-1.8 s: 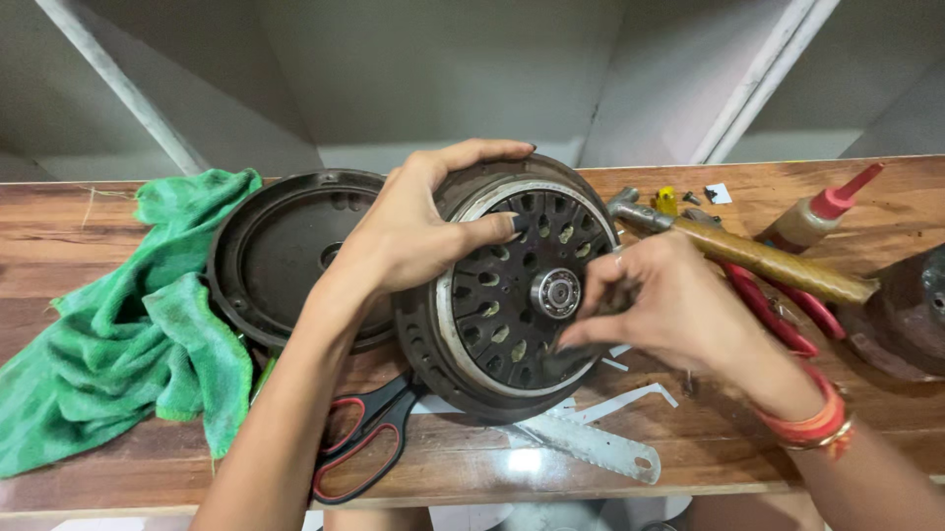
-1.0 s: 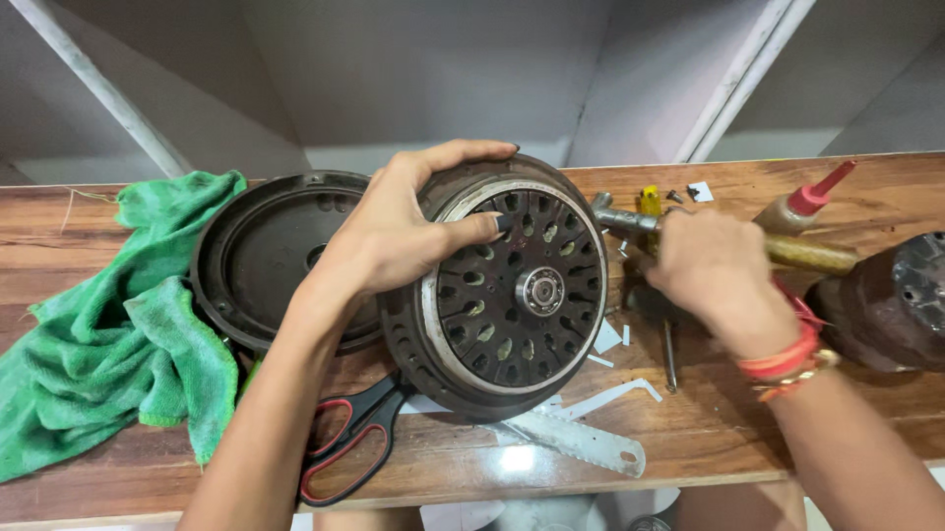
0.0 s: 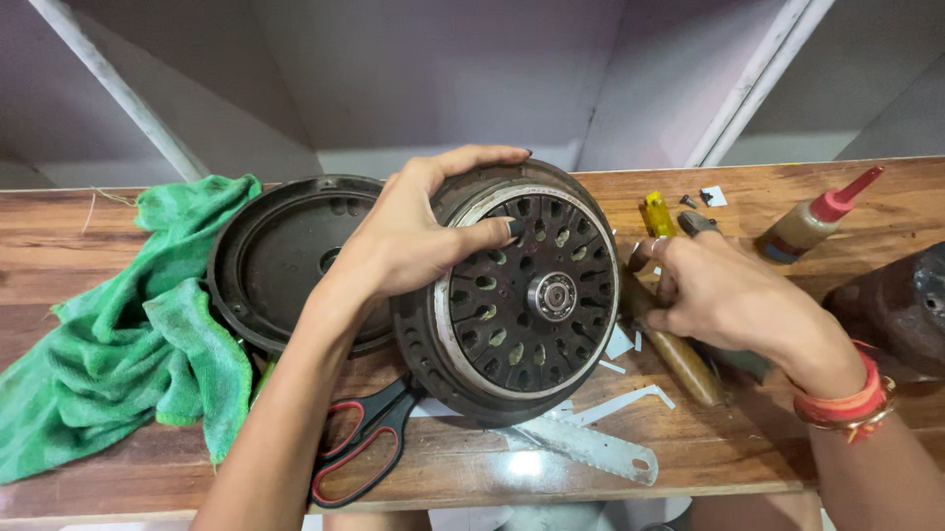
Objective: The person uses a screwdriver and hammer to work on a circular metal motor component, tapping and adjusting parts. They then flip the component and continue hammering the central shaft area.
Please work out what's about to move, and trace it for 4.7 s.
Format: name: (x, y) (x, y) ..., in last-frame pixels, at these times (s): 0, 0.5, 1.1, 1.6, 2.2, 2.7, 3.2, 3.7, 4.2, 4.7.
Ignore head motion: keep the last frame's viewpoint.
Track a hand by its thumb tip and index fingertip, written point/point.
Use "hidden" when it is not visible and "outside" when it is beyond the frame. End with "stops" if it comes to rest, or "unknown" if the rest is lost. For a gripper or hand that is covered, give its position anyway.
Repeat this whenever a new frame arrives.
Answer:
yellow-handled screwdriver: (659, 220) (668, 262) (791, 189) (786, 191) (746, 205) (720, 188) (764, 175) (771, 185) (791, 211) (748, 204)
right hand: (657, 315)/(649, 274) (672, 270)/(697, 271) (759, 201)/(737, 199) (754, 200)/(725, 209) (695, 216)/(667, 213) (638, 212)/(624, 219) (633, 222)/(616, 235) (646, 212)/(639, 232) (660, 216)/(645, 238) (611, 226)/(606, 247)

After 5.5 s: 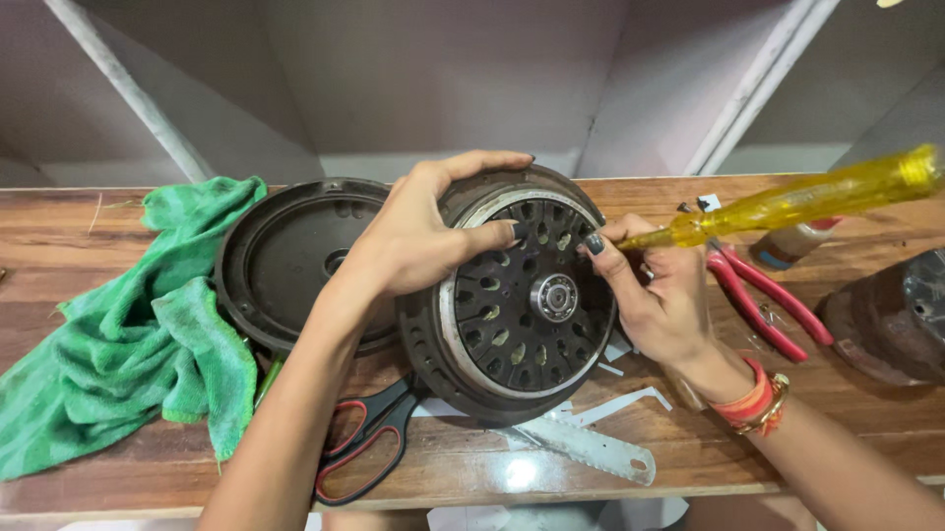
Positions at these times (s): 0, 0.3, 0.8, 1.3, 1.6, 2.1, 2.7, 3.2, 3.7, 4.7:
yellow-handled screwdriver: (731, 220) (738, 218) (813, 251) (732, 247) (748, 234) (731, 245) (722, 234) (718, 260) (778, 228) (704, 210)
left hand: (507, 237)/(523, 163) (508, 239)/(524, 161) (506, 239)/(524, 163) (506, 240)/(527, 181) (509, 201)/(516, 185) (499, 183)/(523, 180) stops
right hand: (598, 245)/(595, 257) (606, 241)/(599, 251) (697, 226)/(675, 232) (584, 249)/(574, 249) (593, 235)/(581, 237) (582, 246)/(572, 246) (579, 245)/(568, 243) (577, 245)/(573, 239) (642, 220)/(622, 222) (558, 236)/(547, 234)

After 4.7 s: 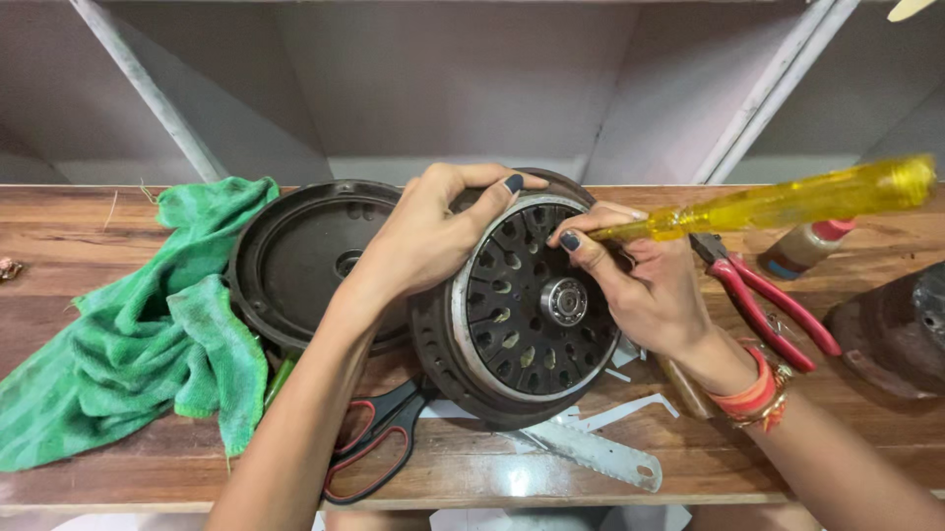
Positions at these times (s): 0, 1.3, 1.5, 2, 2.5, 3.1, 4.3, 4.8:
yellow-handled screwdriver: (716, 215) (718, 218) (715, 257) (719, 250) (724, 219) (698, 237) (701, 227) (692, 200)
right hand: (569, 239)/(558, 237) (569, 237)/(559, 238) (569, 245)/(561, 240) (571, 242)/(562, 232) (580, 240)/(564, 244) (545, 248)/(533, 247) (542, 238)/(537, 233) (543, 237)/(537, 242)

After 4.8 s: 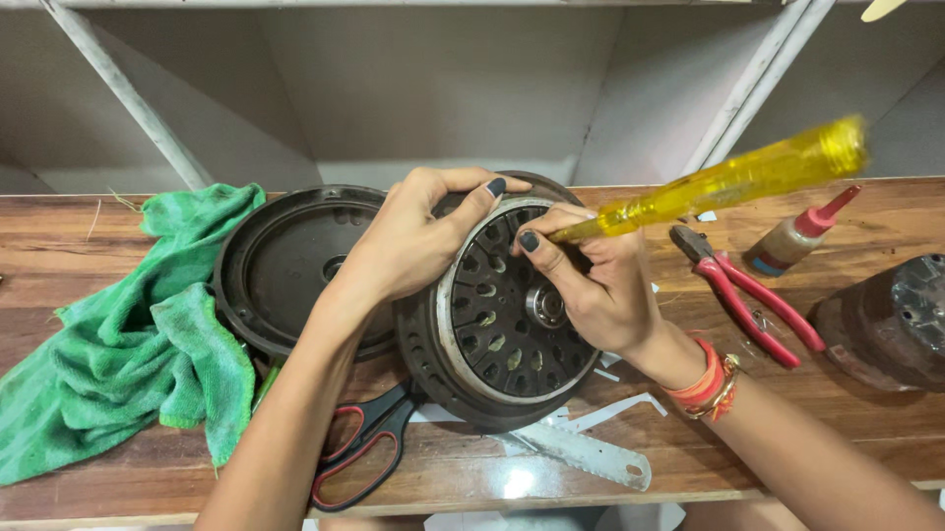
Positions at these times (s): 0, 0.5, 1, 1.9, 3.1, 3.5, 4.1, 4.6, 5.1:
yellow-handled screwdriver: (672, 201) (681, 228) (679, 203) (666, 240) (664, 227) (667, 236) (703, 196) (676, 253) (658, 282)
right hand: (527, 240)/(522, 244) (528, 239)/(522, 236) (530, 241)/(520, 242) (509, 272)/(502, 261) (508, 261)/(501, 265) (507, 262)/(500, 258) (553, 257)/(540, 269) (510, 287)/(502, 287) (492, 296)/(495, 289)

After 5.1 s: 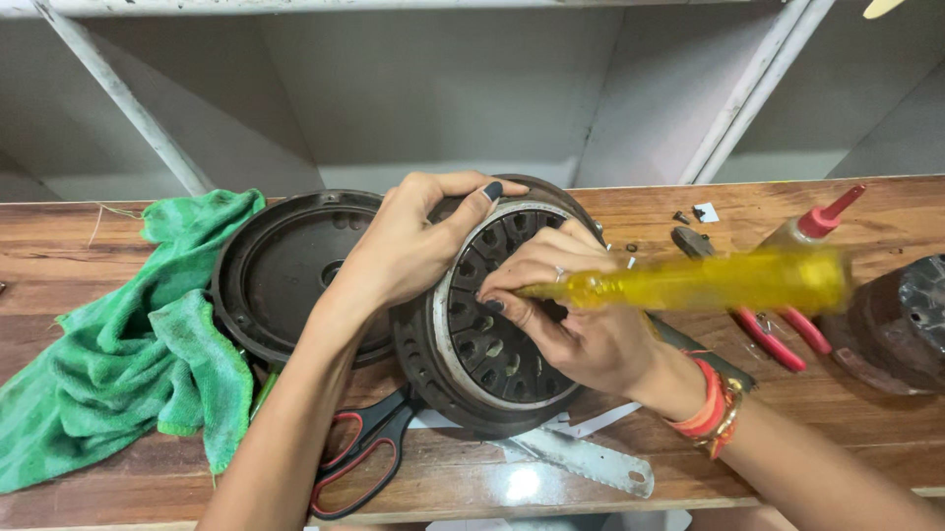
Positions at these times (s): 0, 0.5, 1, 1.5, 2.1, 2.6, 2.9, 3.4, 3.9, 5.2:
yellow-handled screwdriver: (657, 286) (698, 257) (686, 291) (643, 335) (636, 384) (655, 325) (644, 340) (647, 309) (741, 263) (661, 388)
right hand: (489, 301)/(492, 294) (532, 286)/(523, 291) (518, 325)/(521, 326) (490, 337)/(493, 324) (487, 348)/(481, 329) (500, 339)/(491, 324) (494, 336)/(494, 324) (489, 337)/(492, 324) (568, 332)/(563, 314) (516, 375)/(500, 367)

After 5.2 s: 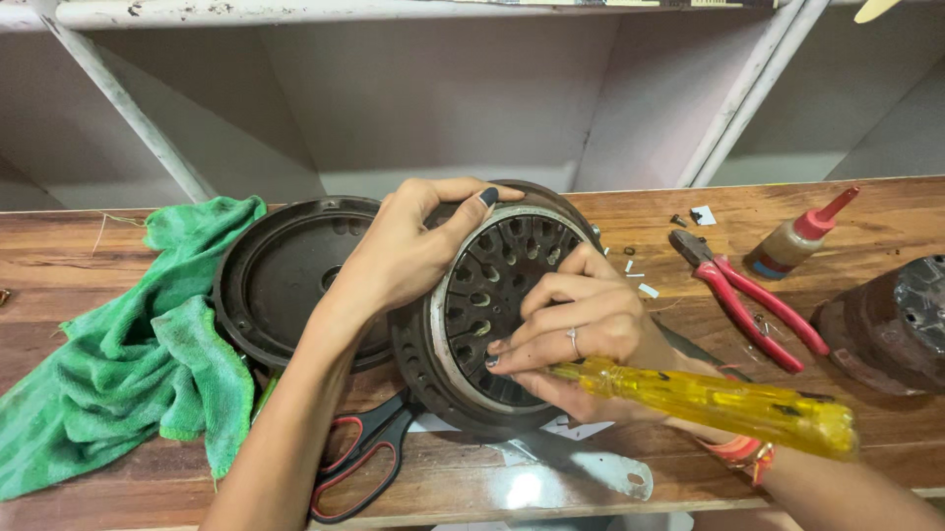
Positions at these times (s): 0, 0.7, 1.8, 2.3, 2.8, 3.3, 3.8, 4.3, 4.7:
yellow-handled screwdriver: (657, 389) (658, 377) (758, 208) (758, 269) (724, 264) (711, 205) (671, 273) stops
right hand: (514, 377)/(498, 369) (510, 375)/(496, 364) (640, 303)/(623, 283) (634, 326)/(611, 325) (616, 325)/(595, 319) (705, 253)/(704, 252) (705, 245)/(714, 215) (706, 290)/(728, 261) (651, 199)/(632, 154)

